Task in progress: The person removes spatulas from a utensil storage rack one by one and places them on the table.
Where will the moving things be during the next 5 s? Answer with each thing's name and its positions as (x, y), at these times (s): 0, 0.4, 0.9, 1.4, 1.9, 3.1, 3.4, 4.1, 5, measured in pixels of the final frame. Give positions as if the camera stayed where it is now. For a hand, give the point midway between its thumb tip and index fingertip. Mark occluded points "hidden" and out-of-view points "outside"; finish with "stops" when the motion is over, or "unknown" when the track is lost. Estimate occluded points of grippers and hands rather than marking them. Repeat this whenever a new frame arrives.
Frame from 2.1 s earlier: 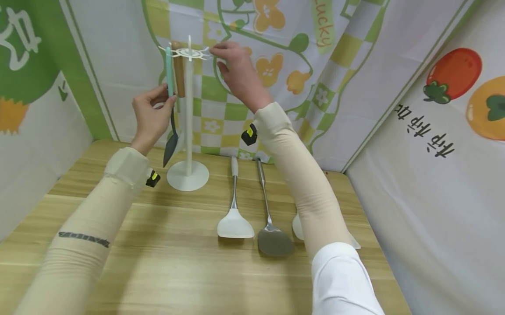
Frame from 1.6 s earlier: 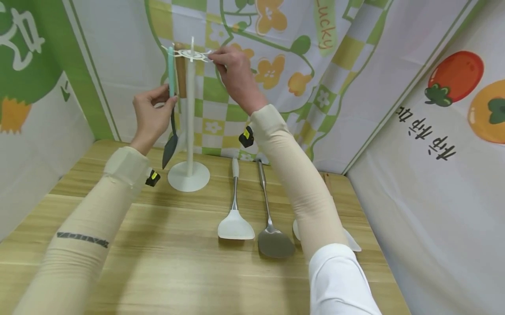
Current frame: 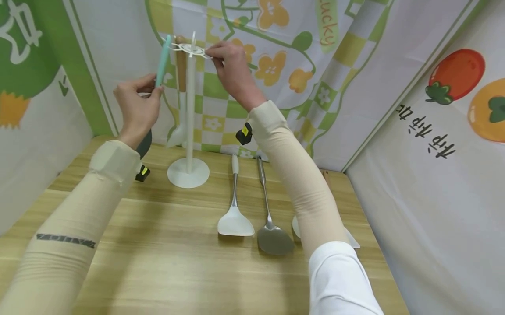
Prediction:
dark spatula with teal handle: (155, 98) (146, 97) (138, 114) (139, 139) (141, 150) (143, 171) (143, 174) (144, 180) (145, 185)
left hand: (157, 80) (147, 77) (140, 89) (143, 114) (145, 124) (148, 148) (148, 152) (150, 160) (148, 166)

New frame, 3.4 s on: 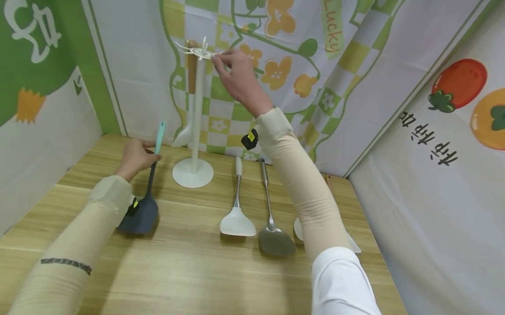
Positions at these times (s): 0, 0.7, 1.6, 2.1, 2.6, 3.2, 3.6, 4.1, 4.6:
dark spatula with teal handle: (152, 171) (153, 177) (153, 182) (154, 183) (153, 186) stops
left hand: (156, 151) (157, 159) (155, 164) (154, 168) (155, 171) (156, 173) (154, 166) (163, 128) (176, 105)
right hand: (206, 62) (209, 60) (217, 59) stops

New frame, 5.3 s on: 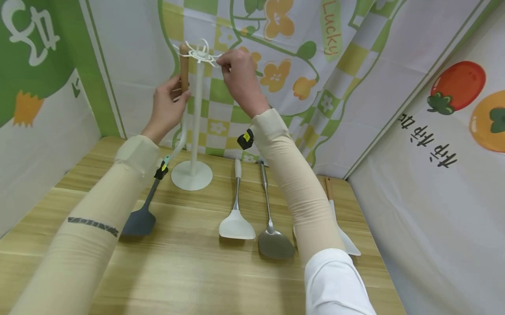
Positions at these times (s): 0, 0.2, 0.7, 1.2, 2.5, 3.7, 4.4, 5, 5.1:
white spatula with wooden handle: (185, 103) (185, 103) (183, 103) (175, 102) (158, 124) (146, 133) (138, 139) (128, 146) (126, 148)
left hand: (184, 84) (185, 85) (184, 84) (175, 84) (164, 100) (155, 103) (147, 108) (136, 117) (135, 118)
right hand: (215, 65) (215, 65) (215, 65) (216, 65) (211, 67) (199, 68) (203, 70) (229, 97) (233, 101)

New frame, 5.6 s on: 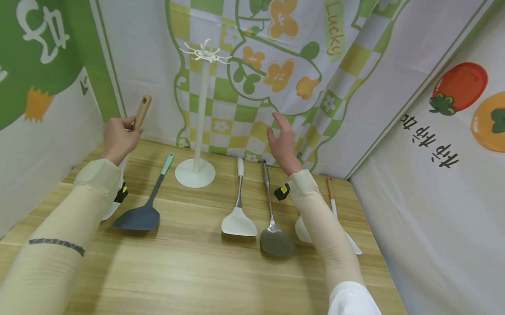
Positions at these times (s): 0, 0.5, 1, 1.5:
white spatula with wooden handle: (129, 151) (129, 158) (128, 165) (129, 170)
left hand: (137, 122) (138, 129) (136, 139) (137, 152)
right hand: (263, 120) (278, 133) (289, 145) (297, 157)

